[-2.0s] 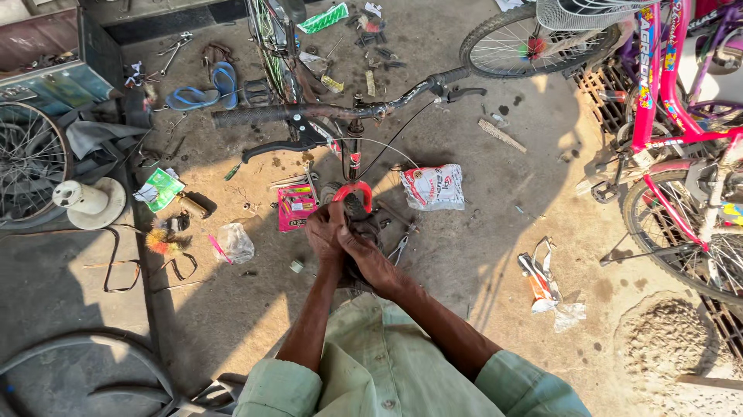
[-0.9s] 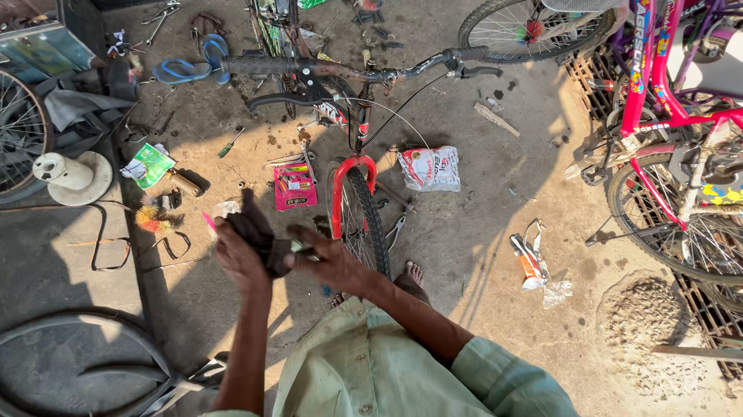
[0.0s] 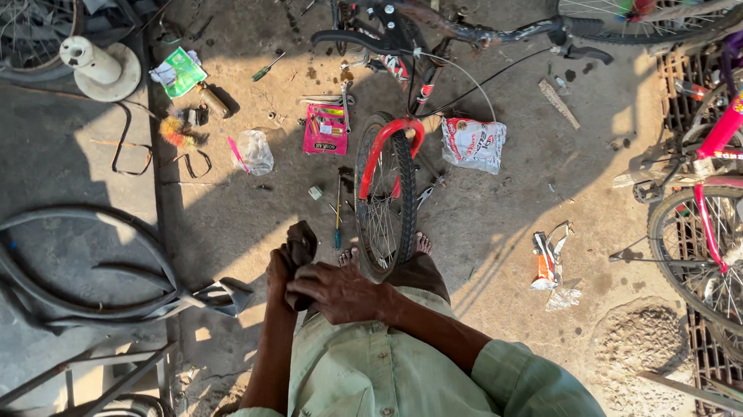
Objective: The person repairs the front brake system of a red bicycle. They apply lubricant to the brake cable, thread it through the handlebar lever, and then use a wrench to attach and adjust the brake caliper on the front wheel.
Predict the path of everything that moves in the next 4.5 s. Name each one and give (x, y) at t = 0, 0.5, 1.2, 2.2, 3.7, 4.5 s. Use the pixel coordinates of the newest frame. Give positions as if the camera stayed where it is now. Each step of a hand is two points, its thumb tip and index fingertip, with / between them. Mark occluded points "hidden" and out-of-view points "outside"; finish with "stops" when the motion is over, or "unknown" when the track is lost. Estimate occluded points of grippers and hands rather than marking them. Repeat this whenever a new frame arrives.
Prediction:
dark cloth rag: (302, 257) (299, 309) (374, 261) (365, 244) hidden (335, 235)
black brake cable housing: hidden hidden hidden (388, 249) (418, 192) (444, 135)
bicycle with red fork: (424, 90) (424, 90) (424, 90) (403, 143) (412, 102) (412, 102)
left hand: (279, 251)/(298, 252) (285, 304)/(295, 300) (332, 225)/(331, 219) (389, 202)/(374, 175) (379, 201)/(400, 184) (432, 242)/(420, 219)
right hand: (324, 301)/(298, 283) (294, 310)/(307, 293) (393, 258)/(400, 261) (391, 243)/(391, 240) (471, 241)/(468, 233) (472, 172)/(473, 168)

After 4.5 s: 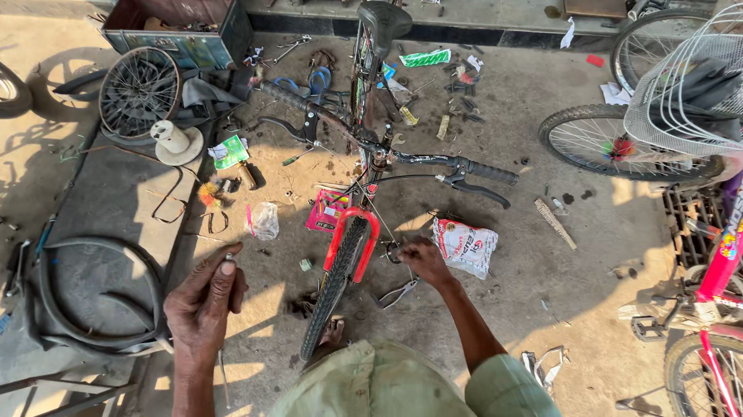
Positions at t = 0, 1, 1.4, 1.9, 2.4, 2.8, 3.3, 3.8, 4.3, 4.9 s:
black brake cable housing: (378, 218) (345, 272) (339, 267) (337, 268) (341, 271) (343, 274) (335, 276) (327, 274) (262, 228) (340, 176)
thin steel brake cable: hidden (480, 140) (420, 148) (396, 142) (386, 133) (392, 139) (379, 160) (372, 148) (362, 186) (279, 170)
left hand: (234, 266)/(237, 246) (368, 275)/(379, 263) (366, 272)/(376, 262) (360, 272)/(375, 261) (366, 273)/(377, 267) (365, 275)/(370, 269) (361, 280)/(365, 272) (354, 278)/(357, 267) (191, 185)/(194, 182) (302, 273)/(298, 254)
right hand: (400, 256)/(403, 253) (519, 318)/(524, 311) (389, 260)/(391, 256) (379, 257)/(381, 255) (368, 266)/(372, 259) (369, 268)/(373, 269) (358, 269)/(364, 269) (376, 258)/(378, 260) (352, 259)/(341, 261) (313, 252)/(320, 248)

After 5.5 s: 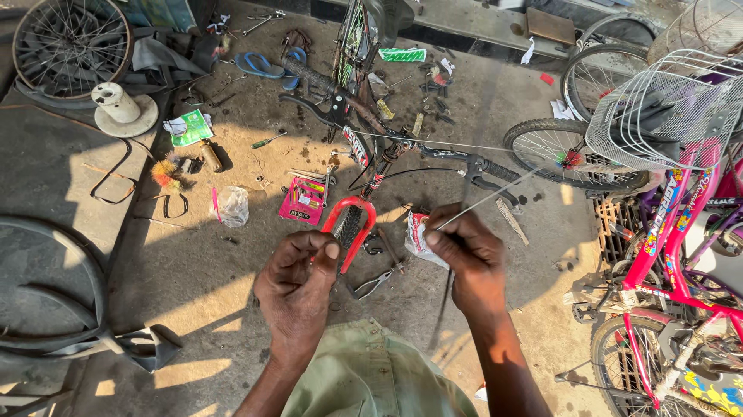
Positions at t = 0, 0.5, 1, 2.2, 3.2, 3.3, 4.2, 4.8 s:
black brake cable housing: (461, 208) (361, 234) (393, 258) (373, 282) (367, 268) (364, 270) (365, 254) (383, 272)
thin steel brake cable: (536, 162) (531, 152) (525, 109) (574, 185) (518, 180) (512, 189) (427, 154) (374, 144)
left hand: (337, 241)/(333, 237) (340, 188)/(330, 179) (371, 267)/(375, 254) (420, 291)/(434, 263) (394, 263)/(408, 248) (392, 267)/(402, 251) (383, 253)/(382, 245) (392, 215)/(395, 216)
right hand: (426, 245)/(431, 245) (438, 293)/(443, 292) (436, 275)/(451, 268) (461, 276)/(462, 261) (473, 243)/(453, 236) (488, 235)/(470, 232) (414, 214)/(411, 222) (389, 175)/(393, 184)

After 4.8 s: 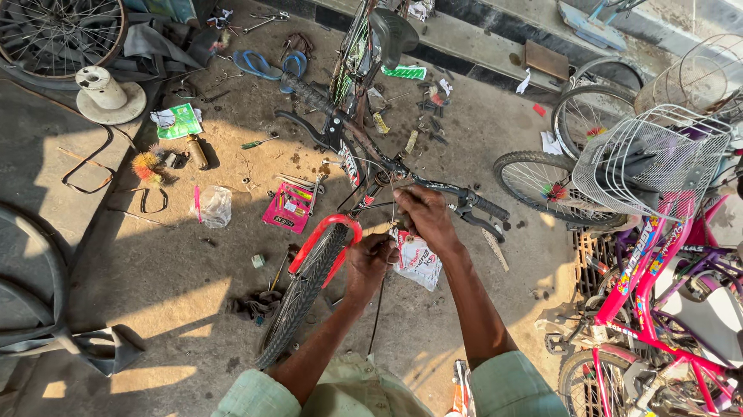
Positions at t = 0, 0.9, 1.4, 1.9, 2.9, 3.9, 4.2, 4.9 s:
black brake cable housing: (378, 303) (419, 306) (415, 302) (383, 290) (338, 242) (260, 273) (336, 229) (380, 226)
thin steel brake cable: (383, 171) (375, 192) (368, 181) (355, 162) (369, 165) (364, 165) (357, 169) hidden
left hand: (393, 245)/(395, 246) (399, 235)/(401, 237) (403, 233)/(404, 234) (381, 234)/(383, 235) (357, 235)/(361, 230) (351, 227)/(352, 222) (355, 221)/(357, 219) (366, 180)/(370, 184)
right hand: (396, 205)/(397, 214) (425, 235)/(425, 231) (373, 186)/(376, 187) (372, 181)/(371, 184) (380, 195)/(379, 195) (374, 195)/(370, 198) (369, 190)/(366, 194) (397, 229)/(393, 223)

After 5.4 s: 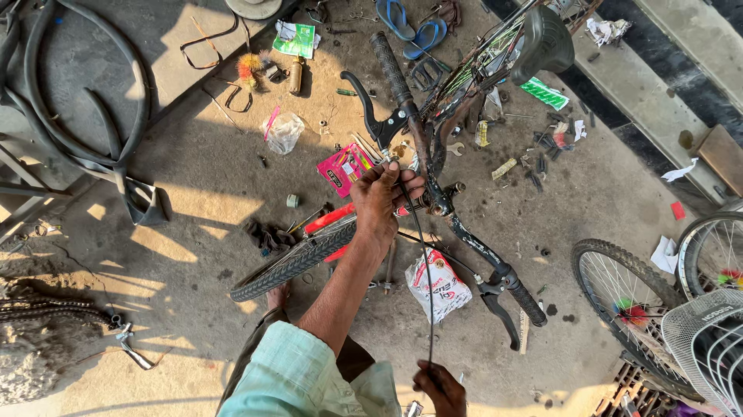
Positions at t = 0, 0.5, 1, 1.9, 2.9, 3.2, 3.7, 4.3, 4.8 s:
black brake cable housing: (427, 266) (454, 284) (436, 268) (443, 249) (460, 252) (409, 254) (382, 225) (342, 245) (342, 245)
black and silver brake caliper: (374, 251) (374, 251) (374, 251) (374, 251) (374, 251) (374, 251) (374, 251) (396, 261) (331, 304)
left hand: (394, 162)/(400, 167) (408, 172)/(410, 173) (426, 189)/(426, 194) (253, 245)/(247, 233) (326, 322)/(314, 295) (328, 292)/(336, 275) (355, 277)/(346, 269) (353, 334)/(352, 327) (328, 302)/(341, 300)
right hand: (422, 373)/(421, 362) (453, 390)/(450, 383) (460, 375)/(458, 374) (441, 355)/(463, 334) (374, 322)/(374, 316) (301, 302)/(301, 295) (378, 318)/(372, 309) (387, 274)/(397, 262) (334, 299)/(332, 303)

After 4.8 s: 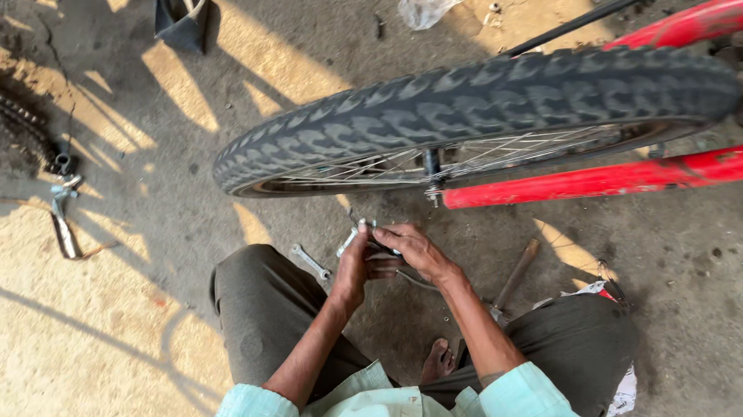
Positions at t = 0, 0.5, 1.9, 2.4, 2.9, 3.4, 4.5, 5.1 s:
black and silver brake caliper: (362, 237) (295, 231) outside hidden hidden outside outside outside
small steel wrench: (311, 262) hidden outside outside outside outside hidden hidden
left hand: (359, 230)/(383, 243) (301, 226)/(316, 229) outside/(198, 398) unknown
right hand: (377, 229)/(366, 236) (330, 242)/(324, 240) outside/(353, 406) outside outside outside unknown

